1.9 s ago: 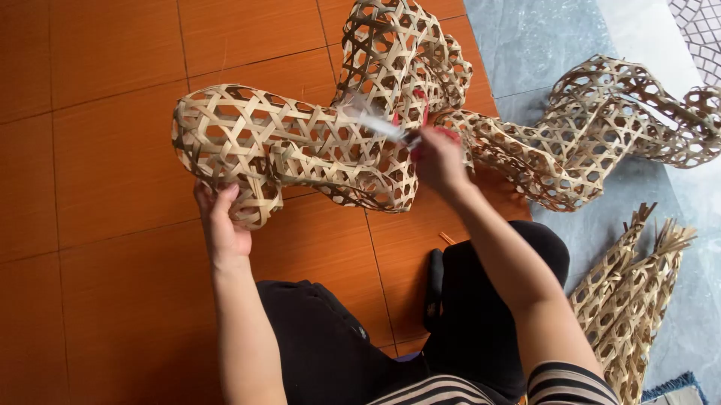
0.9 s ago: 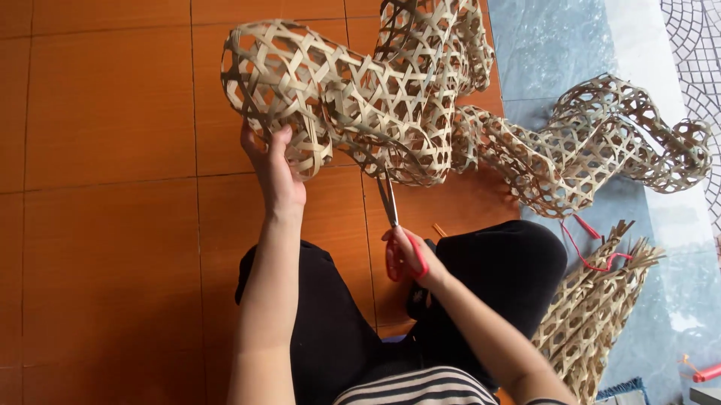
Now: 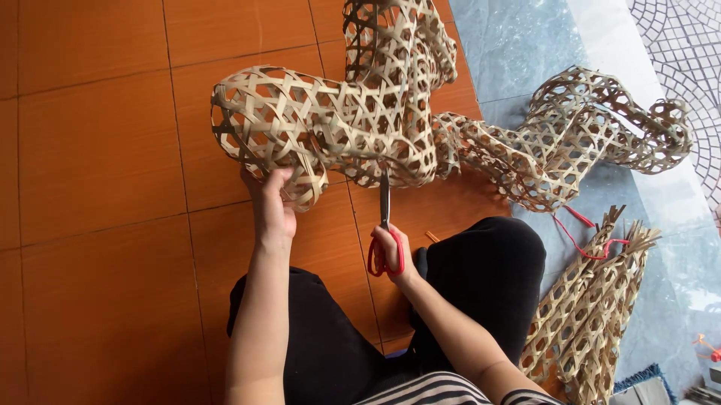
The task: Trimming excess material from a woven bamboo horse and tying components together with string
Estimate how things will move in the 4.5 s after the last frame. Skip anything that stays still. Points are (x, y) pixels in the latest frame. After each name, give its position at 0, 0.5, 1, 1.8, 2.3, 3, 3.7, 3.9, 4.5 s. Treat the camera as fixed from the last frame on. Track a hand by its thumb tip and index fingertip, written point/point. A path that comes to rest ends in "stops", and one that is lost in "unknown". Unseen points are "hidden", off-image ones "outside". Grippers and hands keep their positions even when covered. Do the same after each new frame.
red-handled scissors: (385, 227) (383, 279) (399, 184) (373, 154) (374, 155) (369, 154) (379, 166) (430, 164) (439, 156)
woven bamboo horse: (360, 118) (354, 123) (363, 122) (352, 130) (350, 135) (349, 145) (344, 139) (341, 148) (299, 149)
woven bamboo horse: (415, 118) (397, 117) (409, 110) (420, 113) (427, 111) (427, 114) (424, 117) (398, 130) (359, 181)
left hand: (291, 169)/(262, 159) (264, 180)/(238, 134) (297, 184)/(257, 138) (257, 172)/(241, 155) (246, 182)/(230, 161) (246, 175)/(237, 160) (242, 170)/(232, 164) (227, 200)/(217, 166) (323, 200)/(319, 177)
right hand: (380, 224)/(374, 234) (374, 291)/(383, 294) (384, 189)/(396, 179) (376, 162)/(375, 146) (379, 162)/(378, 147) (375, 163)/(374, 148) (385, 172)/(384, 164) (416, 150)/(419, 143) (441, 169)/(442, 163)

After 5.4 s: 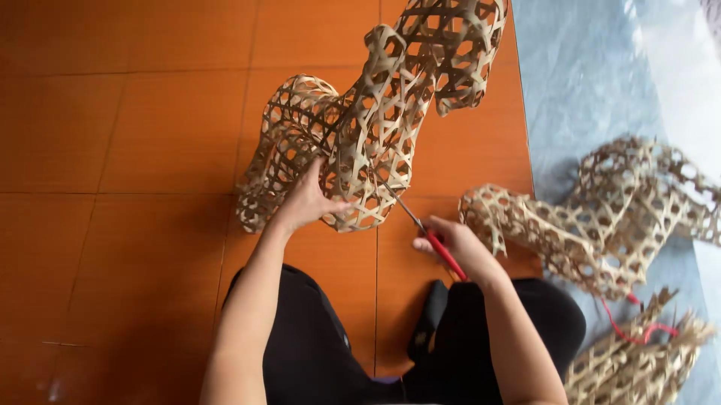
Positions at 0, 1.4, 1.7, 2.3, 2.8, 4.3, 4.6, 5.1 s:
red-handled scissors: (426, 231) (391, 288) (384, 298) stops
woven bamboo horse: (310, 129) (276, 144) (297, 131) (328, 72) (328, 85) (290, 89) (305, 87) (308, 71)
woven bamboo horse: (389, 124) (349, 140) (354, 138) (404, 109) (403, 110) (542, 105) (561, 102) (541, 142)
left hand: (349, 210)/(325, 161) (373, 220)/(357, 175) (355, 212)/(377, 196) (364, 198)/(379, 192) (361, 200)/(385, 184) (327, 199)/(352, 185) (345, 194)/(365, 190) (329, 173)/(350, 172)
right hand: (415, 249)/(421, 238) (383, 293)/(389, 287) (421, 187)/(421, 175) (449, 203)/(451, 158) (465, 188)/(468, 149) (542, 158)/(575, 140) (540, 144)/(579, 121) (486, 197)/(448, 170)

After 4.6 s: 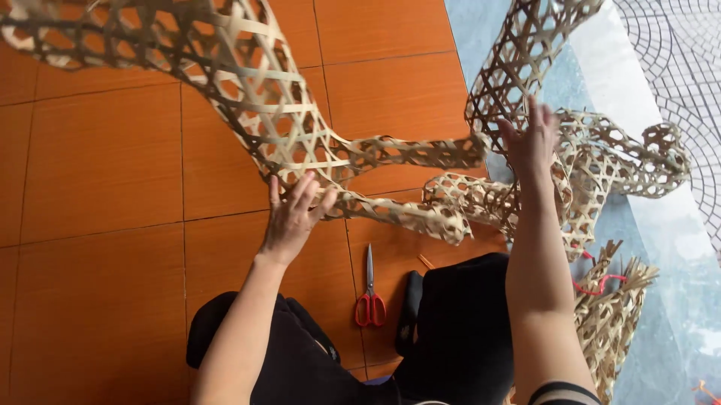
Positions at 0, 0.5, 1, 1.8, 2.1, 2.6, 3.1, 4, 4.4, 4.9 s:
woven bamboo horse: (254, 90) (254, 72) (250, 36) (334, 38) (279, 49) (289, 58) (240, 134) (309, 161) (277, 170) (307, 141)
woven bamboo horse: (513, 79) (502, 119) stops
left hand: (314, 197)/(335, 190) (294, 178)/(317, 174) (284, 167)/(276, 151) (320, 189)/(298, 155) (286, 171)/(249, 147) (289, 177)/(264, 152) (168, 157)/(188, 133) (233, 171)/(247, 153) (284, 182)/(276, 148) (295, 165)/(275, 137)
right hand: (498, 122)/(531, 95) (457, 183)/(416, 159) (393, 167)/(375, 149) (369, 154)/(364, 157) (375, 165)/(356, 160) (355, 202)/(357, 164) (387, 208)/(386, 175) (426, 176)/(435, 143) (402, 170)/(410, 142) (333, 231)/(325, 221)

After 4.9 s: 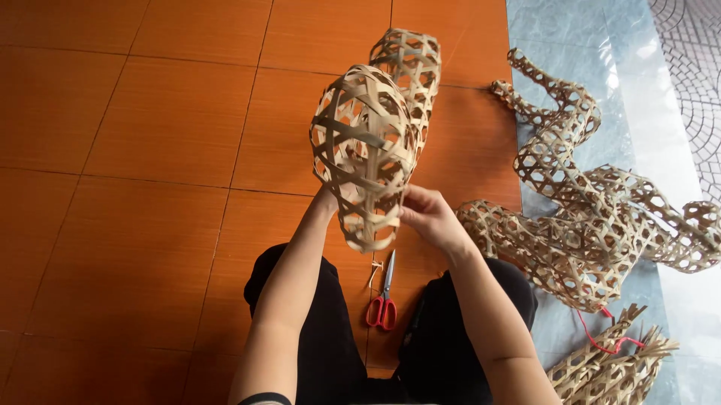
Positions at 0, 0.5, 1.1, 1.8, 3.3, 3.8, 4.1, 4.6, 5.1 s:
red-handled scissors: (384, 297) (384, 297) (394, 291) (375, 236) (391, 209) (397, 207) (394, 211) (392, 276) (392, 276)
woven bamboo horse: (383, 129) (411, 136) (390, 123) (415, 135) (439, 151) (445, 151) (441, 149) (434, 121) (443, 125)
left hand: (364, 150)/(352, 122) (370, 171)/(339, 143) (334, 146)/(318, 145) (331, 140)/(327, 149) (360, 160)/(348, 159) (376, 164)/(359, 161) (377, 157)/(355, 148) (405, 174)/(387, 144) (431, 195)/(415, 167)
right hand: (390, 212)/(383, 202) (380, 186)/(383, 178) (389, 305)/(395, 293) (359, 245)/(362, 239) (377, 215)/(377, 202) (381, 214)/(379, 207) (381, 219)/(380, 208) (386, 236)/(408, 214) (418, 198)/(425, 189)

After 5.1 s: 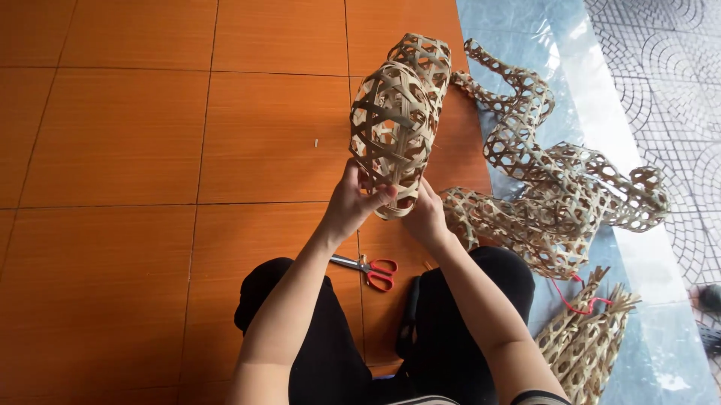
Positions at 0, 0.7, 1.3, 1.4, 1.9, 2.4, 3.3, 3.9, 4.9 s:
woven bamboo horse: (403, 118) (400, 97) (446, 106) (446, 107) (450, 128) (393, 144) (370, 157) (377, 152) (323, 161)
left hand: (401, 189)/(381, 163) (376, 144)/(374, 130) (430, 161)/(422, 149) (426, 161)/(420, 147) (435, 178)/(429, 147) (386, 209)/(360, 147) (357, 193)/(337, 170) (359, 192)/(338, 166) (300, 175)/(289, 164)
right hand: (388, 194)/(393, 183) (417, 199)/(444, 169) (414, 194)/(442, 174) (407, 201)/(438, 175) (473, 202)/(494, 163) (440, 187)/(451, 158) (376, 141)/(386, 121) (414, 130)/(411, 126) (399, 201)/(409, 194)

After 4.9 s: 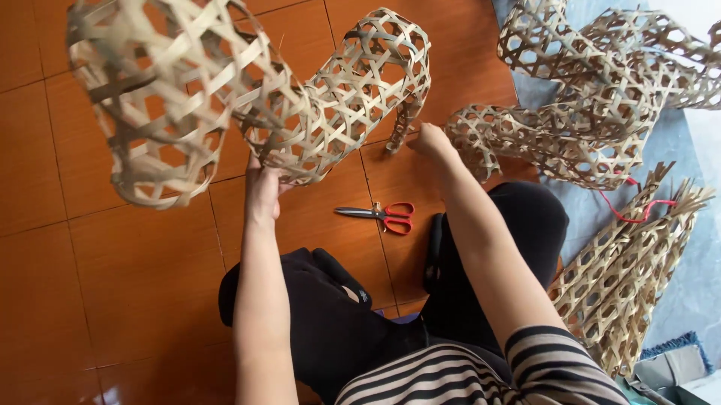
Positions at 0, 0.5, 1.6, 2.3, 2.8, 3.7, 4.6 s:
red-handled scissors: (380, 215) (380, 215) (380, 215) (375, 218) (356, 215) (367, 200) (376, 255)
woven bamboo horse: (310, 124) (304, 142) (263, 23) (149, 30) (181, 31) (219, 38) (331, 80)
left hand: (281, 152)/(269, 140) (260, 157)/(261, 160) (296, 130)/(283, 118) (258, 136)/(247, 135) (259, 133)/(243, 126) (258, 141)/(233, 118) (340, 146)/(320, 149)
right hand: (407, 147)/(418, 136) (398, 139)/(405, 126) (398, 144)/(377, 152) (364, 233)/(368, 225) (339, 242)/(339, 218) (365, 219)/(363, 204) (366, 271)/(377, 256)

